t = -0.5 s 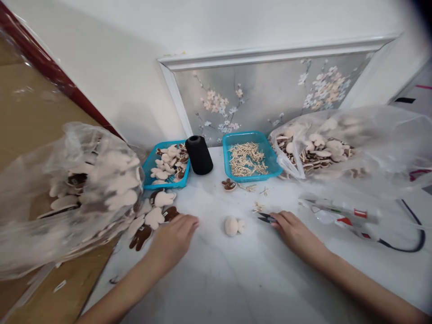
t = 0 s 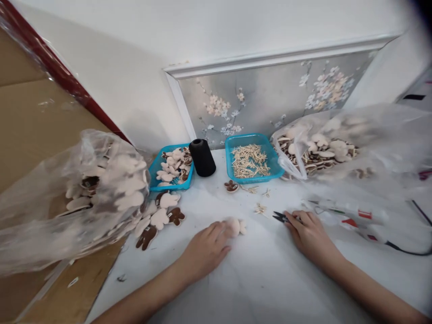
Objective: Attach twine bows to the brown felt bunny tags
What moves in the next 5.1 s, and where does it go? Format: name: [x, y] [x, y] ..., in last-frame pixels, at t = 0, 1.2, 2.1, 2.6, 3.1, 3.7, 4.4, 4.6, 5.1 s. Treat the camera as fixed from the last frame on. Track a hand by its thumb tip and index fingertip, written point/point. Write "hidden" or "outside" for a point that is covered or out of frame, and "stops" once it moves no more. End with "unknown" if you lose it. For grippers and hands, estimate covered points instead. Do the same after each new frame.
brown and cream felt bunny tag: [234, 228] [255, 215] [258, 223] [255, 213] [258, 221] [253, 225] [255, 221] [249, 222] [250, 225]
blue thread snips: [288, 221] [304, 213] stops
left hand: [223, 245]/[228, 231] [260, 220]/[251, 220] [259, 216]/[259, 219] [253, 212]/[253, 212] [253, 213]/[255, 220] [255, 217]/[253, 222] [251, 214]/[252, 217] [247, 217]/[248, 219] [247, 222]/[247, 224]
right hand: [289, 224]/[284, 213] [259, 209]/[261, 212] [262, 209]/[260, 219] [257, 212]/[257, 212] [259, 215]/[258, 219] [252, 224]/[252, 224] [253, 222]/[255, 219] [253, 223]/[253, 217] [250, 222]/[251, 222]

